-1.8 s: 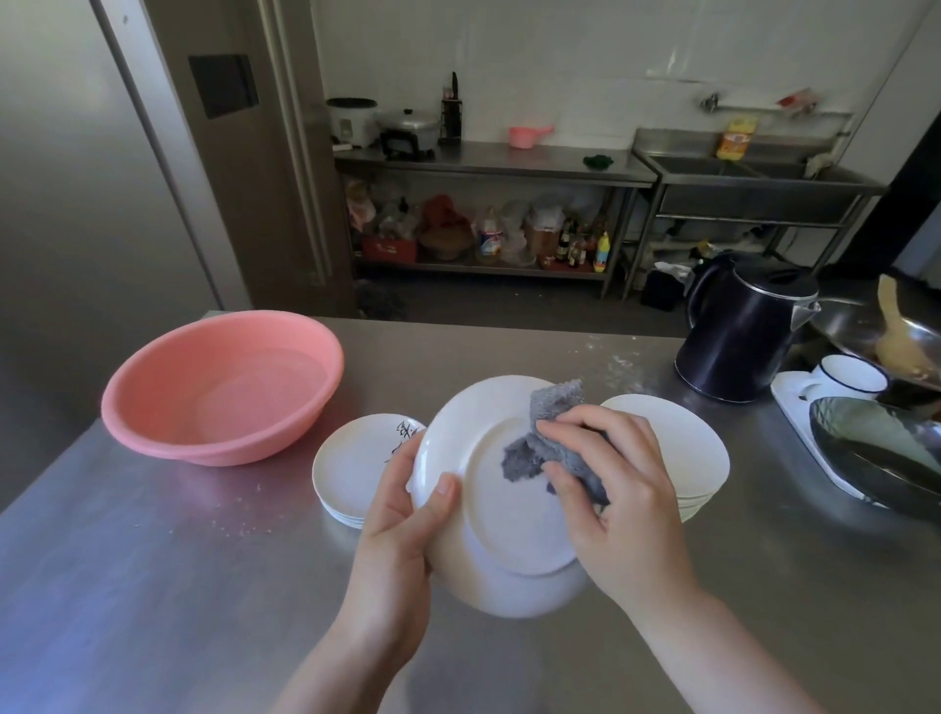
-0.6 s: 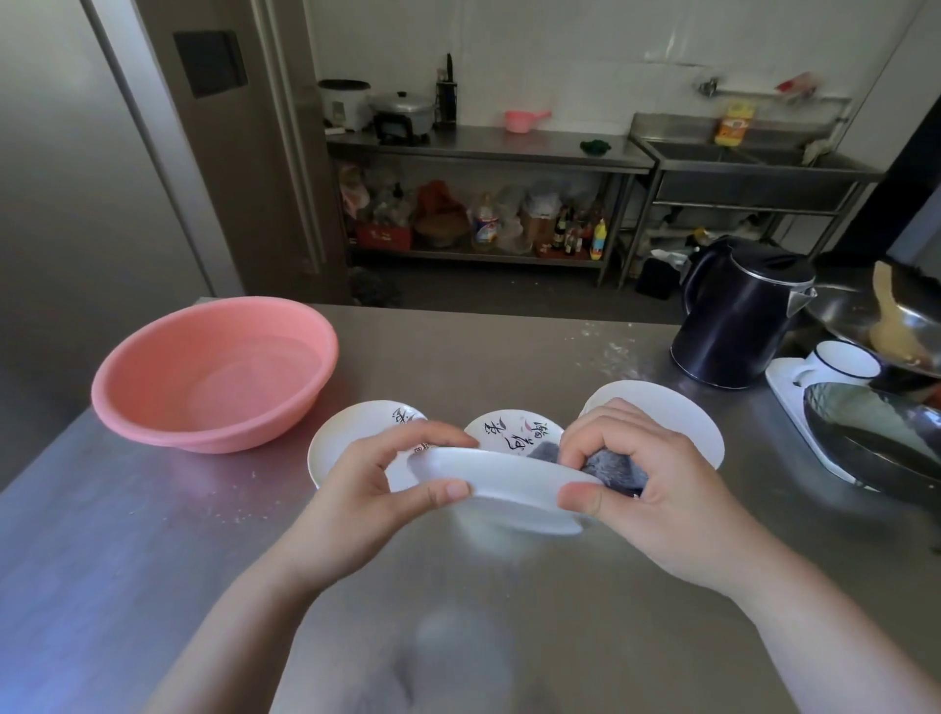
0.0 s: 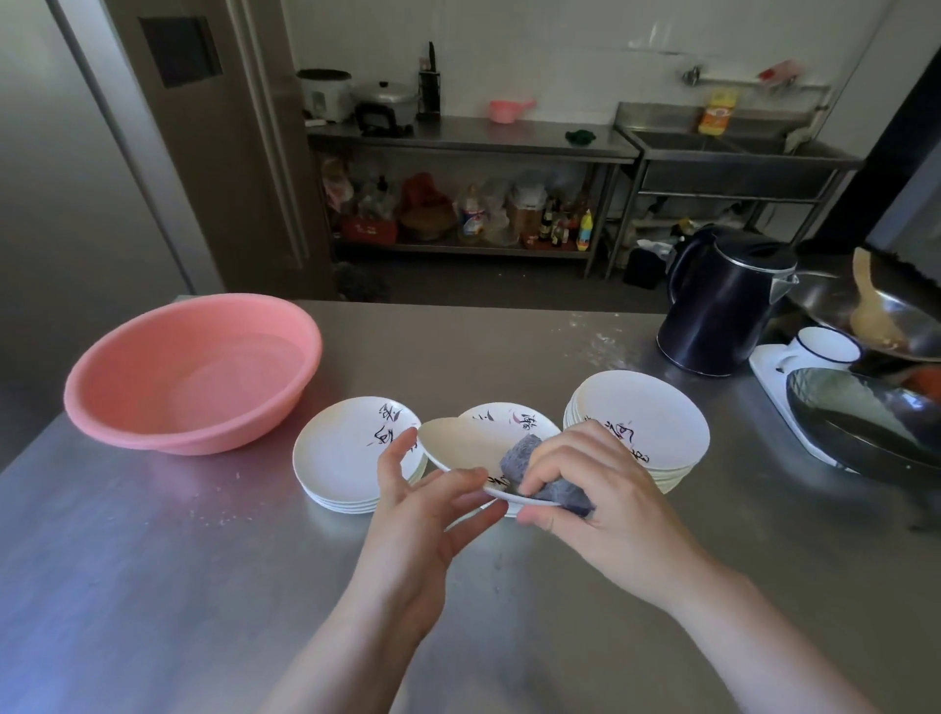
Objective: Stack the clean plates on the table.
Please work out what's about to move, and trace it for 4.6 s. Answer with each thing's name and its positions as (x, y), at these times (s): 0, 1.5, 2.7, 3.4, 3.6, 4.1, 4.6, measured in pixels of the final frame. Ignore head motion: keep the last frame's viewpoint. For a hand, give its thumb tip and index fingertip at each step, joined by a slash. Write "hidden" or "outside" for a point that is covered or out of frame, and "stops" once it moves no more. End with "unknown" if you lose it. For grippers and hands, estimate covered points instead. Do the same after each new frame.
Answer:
gray cleaning cloth: (544, 474) (619, 531) (556, 537) (557, 540) (580, 560) (594, 634) (532, 641)
white plate with calligraphy: (357, 449) (357, 449) (344, 442) (369, 463) (445, 541) (513, 657) (504, 660)
left hand: (482, 482)/(432, 421) (516, 506)/(459, 441) (337, 496)/(302, 488) (337, 518)/(301, 483) (393, 592)/(369, 543) (447, 696)/(430, 633) outside/(451, 580)
right hand: (513, 508)/(526, 497) (596, 537)/(610, 525) (534, 546)/(540, 531) (536, 546)/(547, 529) (553, 557)/(569, 546) (571, 631)/(582, 615) (522, 670)/(522, 640)

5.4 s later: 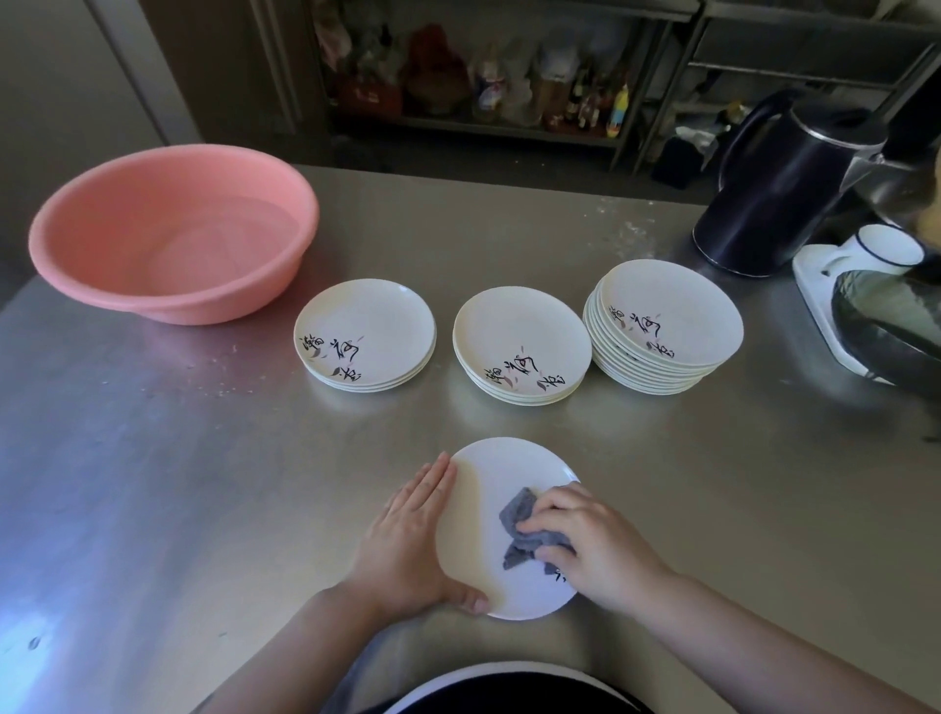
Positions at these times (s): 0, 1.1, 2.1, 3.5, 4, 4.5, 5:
gray cleaning cloth: (534, 531) (559, 464) (558, 498) (550, 499) (525, 531) (526, 525) (589, 419)
white plate with calligraphy: (507, 527) (520, 500) (516, 492) (512, 486) (516, 488) (518, 479) (515, 440)
left hand: (496, 621)/(446, 448) (530, 601)/(492, 522) (532, 582)/(491, 514) (483, 560)/(491, 451) (509, 553)/(479, 485) (502, 567)/(486, 464) (498, 445)/(482, 385)
right hand: (538, 543)/(517, 523) (587, 493)/(561, 480) (587, 513)/(555, 511) (579, 512)/(550, 514) (516, 575)/(520, 547) (537, 548)/(530, 540) (558, 422)/(553, 416)

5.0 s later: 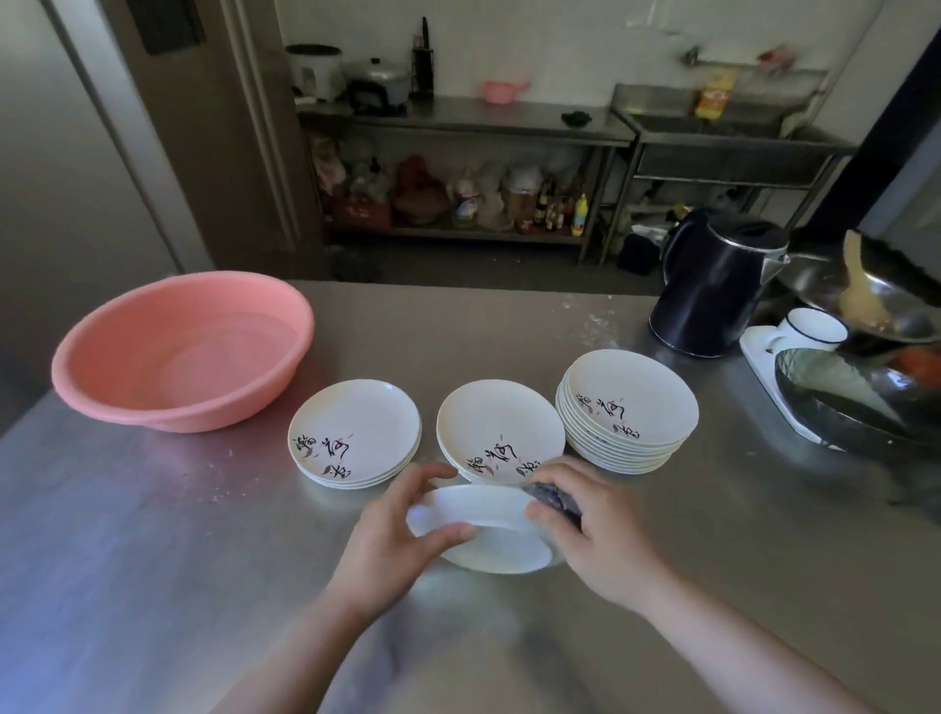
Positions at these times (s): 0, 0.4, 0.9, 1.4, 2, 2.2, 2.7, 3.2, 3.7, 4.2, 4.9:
gray cleaning cloth: (556, 502) (606, 435) (575, 447) (589, 398) (439, 373) (429, 368) (559, 343) (493, 416) (526, 403) (574, 339) (481, 360)
white plate with calligraphy: (490, 527) (487, 416) (461, 433) (454, 428) (487, 440) (483, 442) (463, 390) (451, 352) (450, 344) (457, 376) (477, 384)
left hand: (476, 533)/(459, 476) (439, 490)/(393, 387) (441, 475)/(379, 378) (427, 456)/(374, 362) (469, 451)/(437, 365) (463, 450)/(428, 363) (427, 409)/(386, 326) (430, 367)/(360, 313) (421, 363)/(359, 299) (444, 399)/(388, 324) (457, 393)/(441, 336)
right hand: (529, 507)/(524, 501) (574, 383)/(555, 381) (550, 387)/(533, 397) (596, 375)/(579, 349) (420, 408)/(408, 368) (431, 397)/(411, 369) (549, 354)/(540, 327) (473, 430)/(474, 395) (523, 411)/(509, 394) (551, 353)/(580, 316) (475, 384)/(461, 348)

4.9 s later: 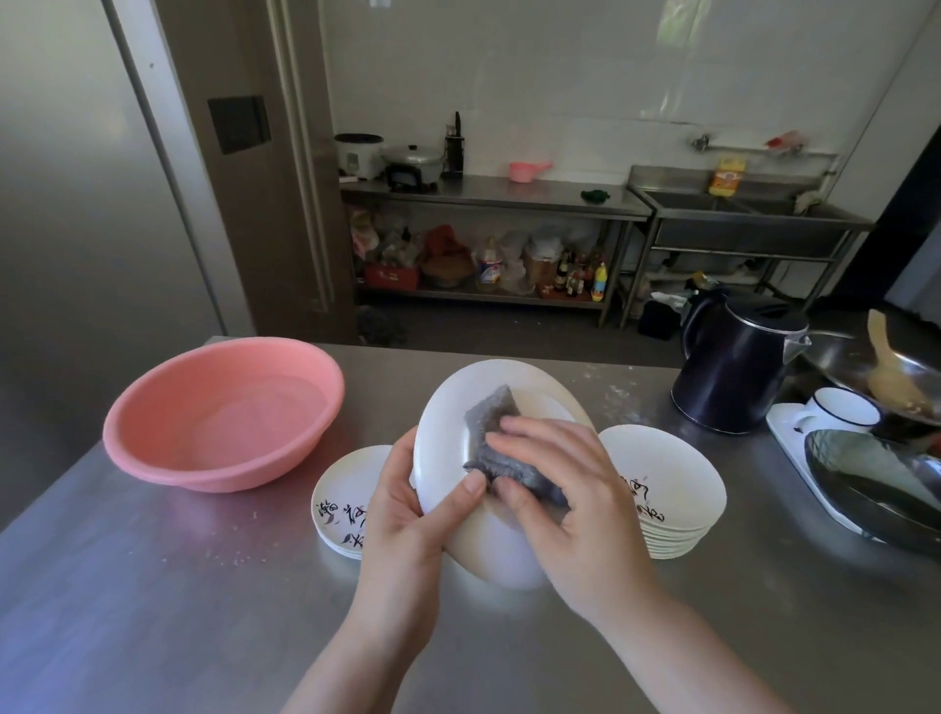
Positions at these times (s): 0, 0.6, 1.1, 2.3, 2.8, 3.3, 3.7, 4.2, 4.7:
gray cleaning cloth: (507, 449) (558, 455) (559, 464) (527, 482) (540, 443) (573, 432) (602, 497) (570, 516) (616, 503)
white plate with calligraphy: (503, 473) (499, 485) (516, 505) (498, 476) (515, 513) (506, 505) (463, 533) (464, 568) (497, 473)
left hand: (484, 482)/(470, 423) (475, 493)/(462, 436) (490, 510)/(477, 453) (454, 483)/(452, 426) (496, 512)/(494, 449) (477, 516)/(472, 450) (411, 542)/(425, 466) (447, 580)/(476, 517) (471, 531)/(403, 420)
right hand: (502, 472)/(489, 436) (554, 463)/(547, 437) (539, 456)/(580, 442) (538, 512)/(514, 462) (551, 463)/(525, 415) (563, 447)/(556, 391) (583, 454)/(587, 457) (522, 528)/(519, 504) (573, 494)/(574, 486)

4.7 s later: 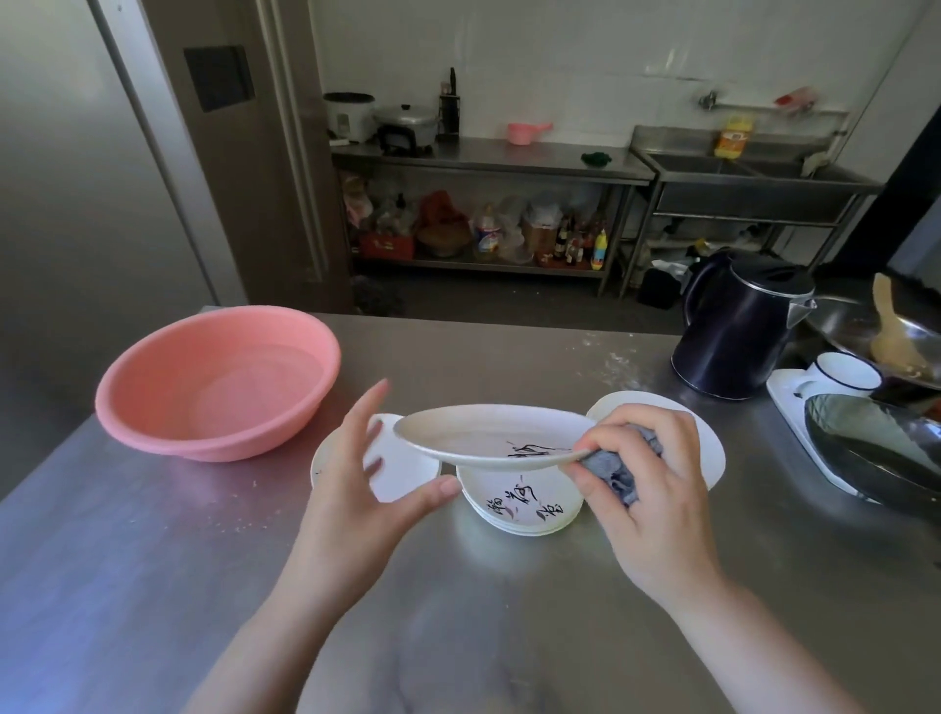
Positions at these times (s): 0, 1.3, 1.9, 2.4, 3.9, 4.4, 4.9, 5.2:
gray cleaning cloth: (617, 465) (617, 520) (606, 520) (532, 532) (512, 551) (574, 614) (563, 647) (544, 633)
white plate with calligraphy: (497, 436) (516, 478) (522, 473) stops
white plate with calligraphy: (382, 462) (382, 462) (382, 462) (382, 462) (369, 472) (488, 634) (501, 653) (503, 652)
left hand: (470, 494)/(399, 383) (512, 506)/(480, 465) (516, 520)/(476, 468) (406, 534)/(397, 499) (333, 517)/(302, 494) (425, 678)/(411, 619) (455, 704)/(442, 632) outside/(450, 583)
right hand: (574, 456)/(575, 449) (581, 508)/(591, 479) (567, 512)/(580, 482) (497, 528)/(510, 508) (479, 555)/(489, 540) (540, 626)/(555, 579) (532, 667)/(547, 617) (527, 657)/(534, 592)

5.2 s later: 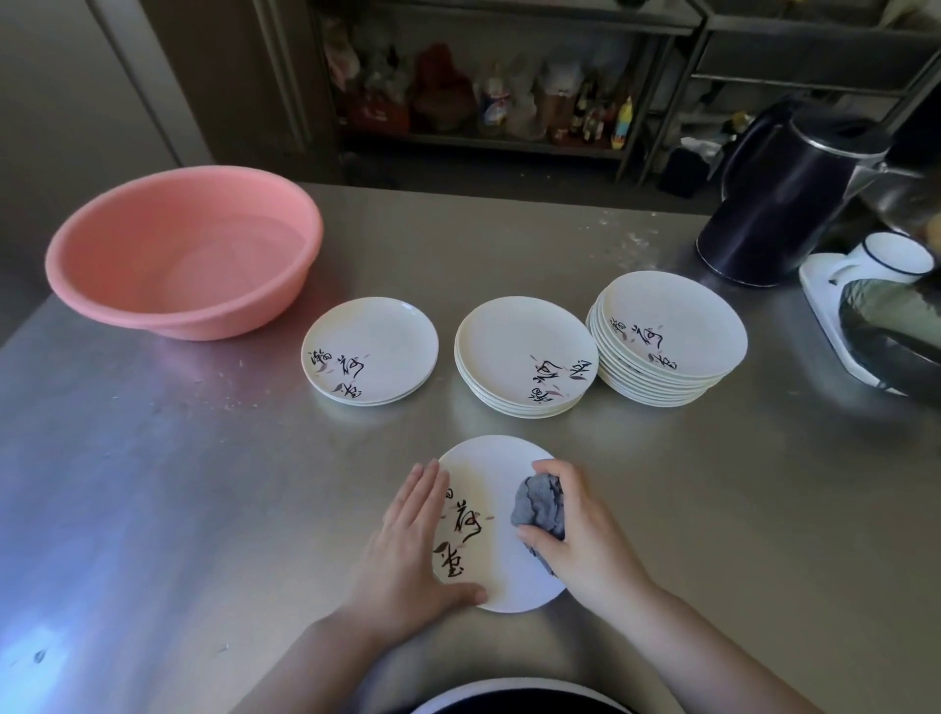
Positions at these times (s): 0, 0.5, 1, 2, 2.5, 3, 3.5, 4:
gray cleaning cloth: (540, 506) (498, 488) (519, 528) (539, 473) (513, 467) (545, 480) (516, 462) (546, 480)
left hand: (493, 598)/(446, 460) (493, 585)/(441, 454) (496, 608)/(435, 459) (517, 644)/(508, 549) (480, 621)/(505, 495) (530, 620)/(509, 501) (492, 609)/(486, 507) (513, 597)/(510, 476)
right hand: (521, 527)/(532, 470) (507, 501)/(485, 478) (549, 547)/(502, 526) (556, 481)/(523, 463) (536, 468)/(495, 461) (568, 484)/(527, 473) (536, 465)/(499, 459) (561, 486)/(522, 477)

